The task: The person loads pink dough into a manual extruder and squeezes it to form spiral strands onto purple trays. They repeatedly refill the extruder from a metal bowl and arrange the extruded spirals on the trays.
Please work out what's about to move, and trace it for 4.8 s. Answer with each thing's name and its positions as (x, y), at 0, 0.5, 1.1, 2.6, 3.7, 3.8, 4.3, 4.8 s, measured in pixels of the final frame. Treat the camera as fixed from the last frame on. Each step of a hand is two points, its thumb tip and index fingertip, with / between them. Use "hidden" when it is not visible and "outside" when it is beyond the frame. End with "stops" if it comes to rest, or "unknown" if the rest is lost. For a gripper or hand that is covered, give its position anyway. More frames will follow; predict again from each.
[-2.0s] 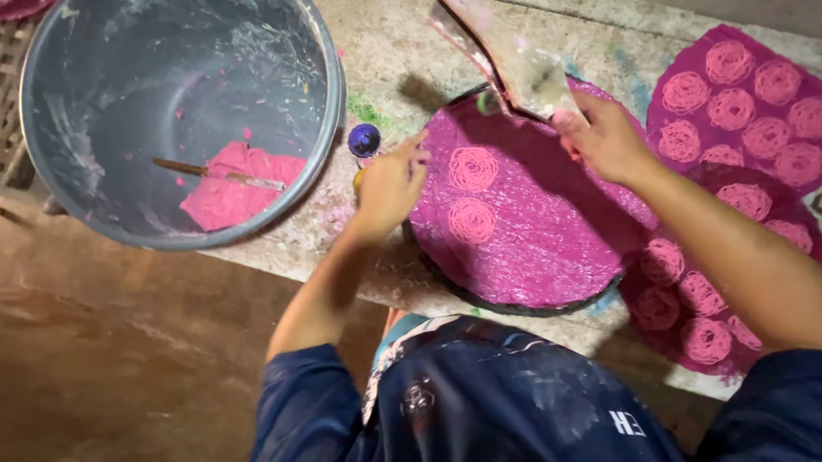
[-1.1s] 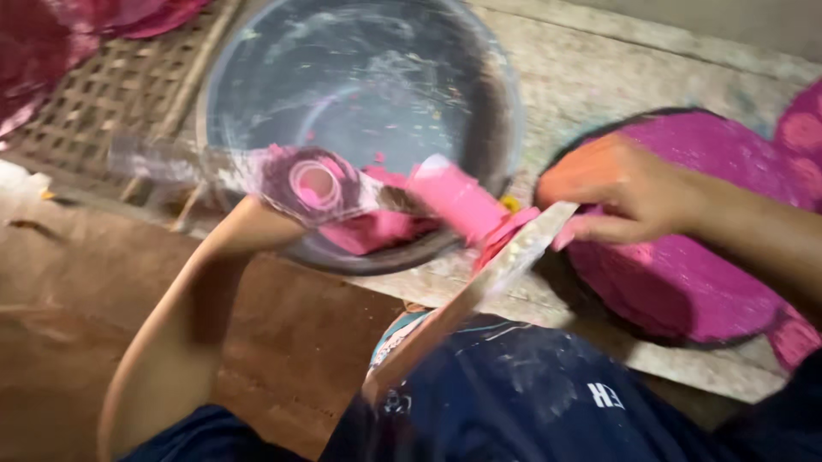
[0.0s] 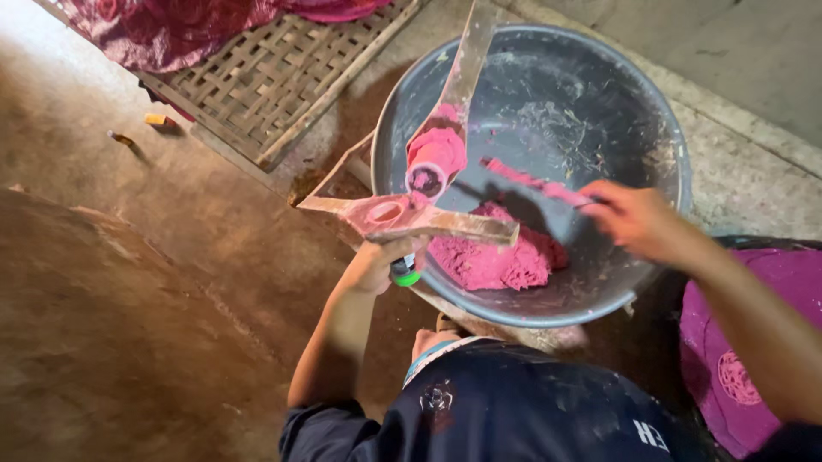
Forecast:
wooden-handled extruder barrel with green nozzle: (392, 225) (427, 203) (454, 205) (429, 196) (456, 218) (434, 202) (423, 183) (452, 209)
wooden-handled extruder plunger: (441, 135) (459, 112) (514, 136) (454, 115) (524, 168) (480, 141) (466, 122) (513, 150)
thin wooden-handled knife: (552, 190) (554, 164) (606, 187) hidden (543, 220) (584, 185) (579, 185) (564, 213)
left hand: (418, 242)/(427, 235) (453, 220)/(463, 194) (477, 224)/(474, 192) (446, 191)/(434, 165) (492, 225)/(493, 201) (476, 211)/(466, 171) (464, 193)/(458, 148) (487, 210)/(485, 168)
right hand: (587, 209)/(578, 203) (570, 200)/(563, 155) (632, 205)/(596, 189) (512, 261)/(522, 262) (576, 221)/(553, 211) (635, 205)/(599, 190) (670, 211)/(643, 196) (605, 225)/(587, 207)

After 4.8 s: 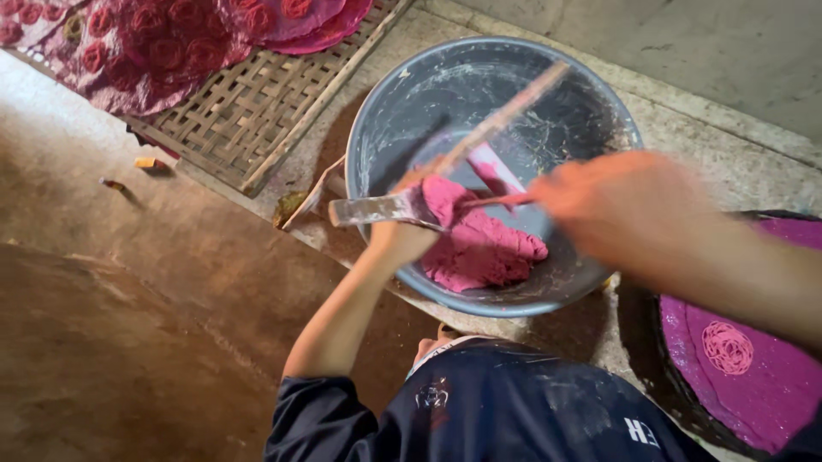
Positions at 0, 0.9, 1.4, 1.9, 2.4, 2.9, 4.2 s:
wooden-handled extruder barrel with green nozzle: (426, 209) (444, 204) (411, 178) (387, 138) (396, 153) (395, 157) (643, 320)
wooden-handled extruder plunger: (478, 148) (514, 143) (437, 101) (392, 75) (403, 85) (403, 91) (779, 378)
thin wooden-handled knife: (514, 199) (498, 205) (486, 228) (492, 215) (502, 197) (512, 178) (512, 178)
left hand: (460, 207)/(453, 167) (478, 207)/(474, 159) (436, 172)/(410, 124) (408, 145)/(376, 106) (404, 155)/(396, 131) (403, 154)/(396, 129) (680, 369)/(703, 328)
right hand: (560, 207)/(542, 193) (529, 206)/(525, 194) (506, 241)/(493, 205) (514, 241)/(496, 212) (417, 227)/(416, 219) (486, 198)/(488, 194) (764, 391)/outside

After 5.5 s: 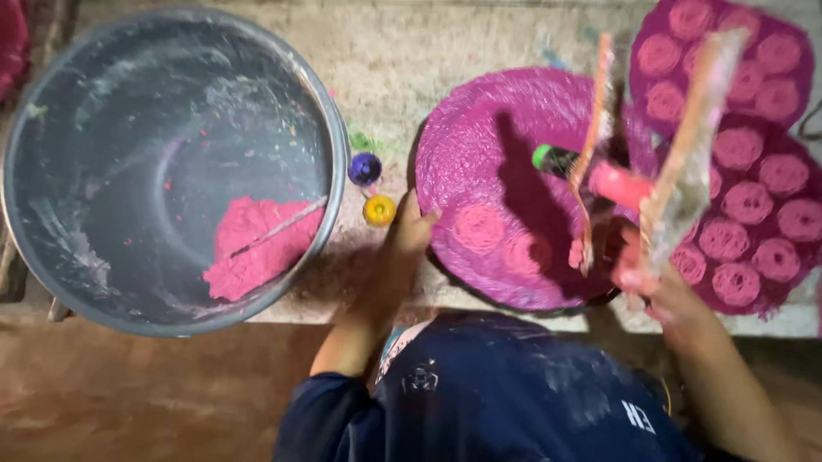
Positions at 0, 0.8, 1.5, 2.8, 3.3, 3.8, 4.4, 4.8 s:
wooden-handled extruder barrel with green nozzle: (578, 167) (503, 216) (468, 189) (488, 154) (502, 159) (496, 136) (482, 129) (490, 115)
wooden-handled extruder plunger: (668, 193) (558, 185) (502, 161) (525, 130) (541, 124) (526, 108) (515, 100) (525, 83)
left hand: (442, 206)/(435, 178) (431, 142)/(445, 103) (367, 94)/(389, 88) (437, 171)/(437, 142) (399, 50)/(444, 49) (398, 45)/(426, 50) (384, 25)/(417, 31) (392, 18)/(425, 18)
right hand: (634, 270)/(590, 221) (621, 215)/(597, 233) (552, 192)/(547, 234) (562, 165)/(555, 182) (587, 145)/(571, 193) (565, 123)/(571, 165) (551, 120)/(560, 162) (562, 108)/(569, 137)

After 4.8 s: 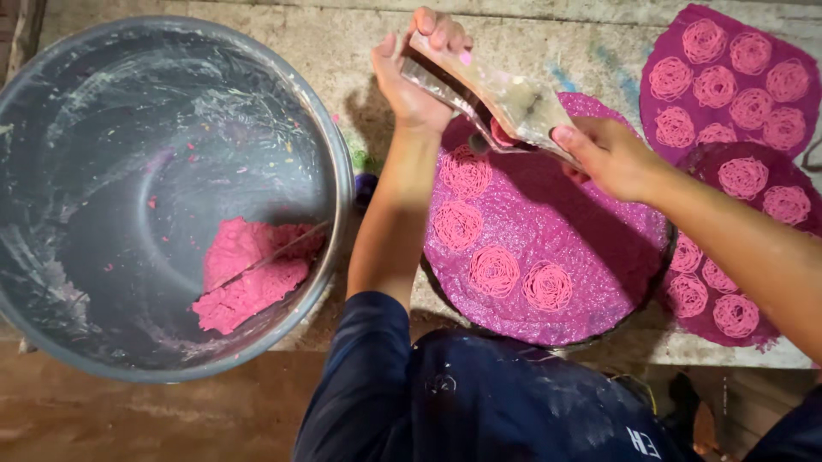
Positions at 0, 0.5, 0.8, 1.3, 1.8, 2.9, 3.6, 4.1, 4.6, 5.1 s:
wooden-handled extruder barrel with green nozzle: (488, 136) (510, 112) (528, 165) (537, 129) (542, 123) (559, 84) (393, 254) (141, 419) (132, 334) (109, 348)
wooden-handled extruder plunger: (524, 105) (546, 94) (567, 132) (565, 102) (574, 90) (590, 61) (480, 272) (351, 455) (157, 232) (88, 265)
thin wooden-handled knife: (263, 261) (263, 261) (263, 261) (263, 261) (263, 261) (263, 261) (263, 261) (263, 261) (274, 257) (284, 253)
left hand: (388, 35)/(422, 37) (439, 151)/(445, 122) (426, 56)/(484, 36) (444, 6)/(471, 36) outside/(476, 27) (491, 64)/(507, 81) (463, 321)/(499, 264) (281, 461)/(309, 395) (169, 348)/(183, 326) (144, 325)/(94, 302)
right hand: (562, 130)/(569, 160) (578, 129)/(575, 160) (615, 148)/(595, 194) (599, 122)/(602, 163) (609, 110)/(607, 146) (621, 87)/(629, 87) (547, 310)/(557, 237) (408, 460)/(421, 413) (188, 236)/(140, 224) (311, 271)/(287, 264)

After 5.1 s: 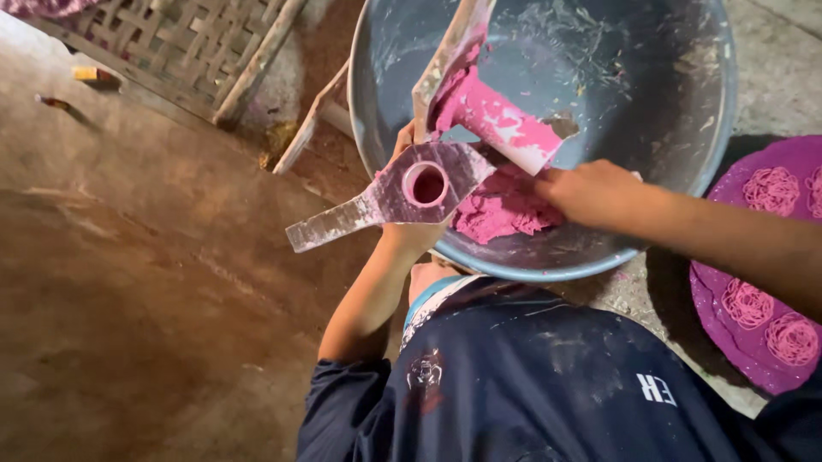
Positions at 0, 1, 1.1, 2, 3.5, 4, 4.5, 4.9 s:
wooden-handled extruder barrel with green nozzle: (425, 185) (497, 190) (496, 195) (492, 176) (488, 92) (620, 228) (682, 293) (785, 250)
wooden-handled extruder plunger: (465, 96) (576, 119) (582, 131) (588, 104) outside (820, 174) (799, 367) outside
thin wooden-handled knife: (539, 177) (635, 142) (632, 163) (665, 147) (559, 180) (508, 155) (459, 132) (459, 132)
left hand: (469, 179)/(441, 135) (549, 201)/(534, 140) (560, 209)/(543, 160) (526, 172)/(540, 127) (493, 102)/(432, 18) (635, 262)/(659, 235) (717, 342)/(728, 310) outside
right hand: (553, 206)/(523, 189) (649, 174)/(630, 169) (611, 196)/(603, 190) (693, 188)/(665, 167) (587, 212)/(577, 176) outside/(801, 102) (794, 370)/outside outside

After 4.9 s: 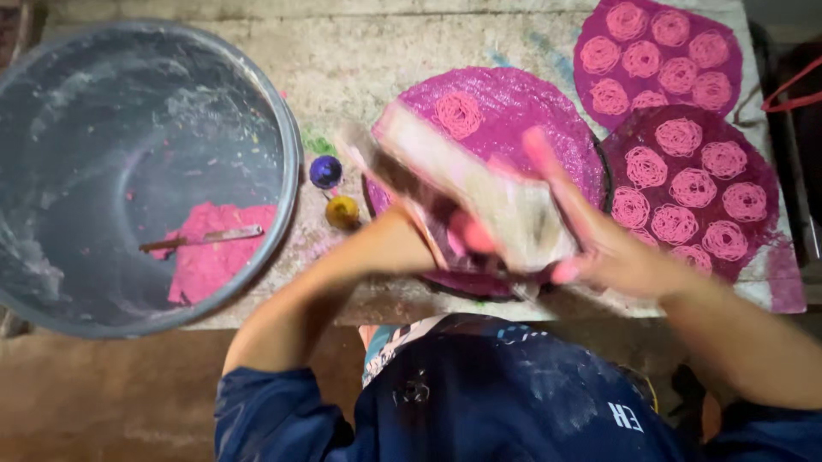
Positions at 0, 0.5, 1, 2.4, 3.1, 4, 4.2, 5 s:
wooden-handled extruder barrel with green nozzle: (430, 225) (500, 175) (483, 161) (490, 136) (556, 111) (603, 125) (597, 130) (539, 152)
wooden-handled extruder plunger: (507, 216) (562, 145) (526, 133) (528, 117) (614, 108) (669, 128) (664, 138) (576, 136)
left hand: (481, 262)/(495, 203) (422, 78)/(466, 27) (412, 71)/(431, 72) (457, 105)/(477, 116) (479, 148)/(481, 145) (440, 151)/(446, 149) (451, 156)/(461, 148) (477, 56)/(495, 74)
right hand: (559, 275)/(524, 169) (610, 177)/(571, 202) (565, 158)/(562, 211) (561, 139)/(558, 170) (643, 147)/(592, 161) (688, 172)/(612, 175) (681, 176)/(614, 181) (599, 163)/(608, 204)

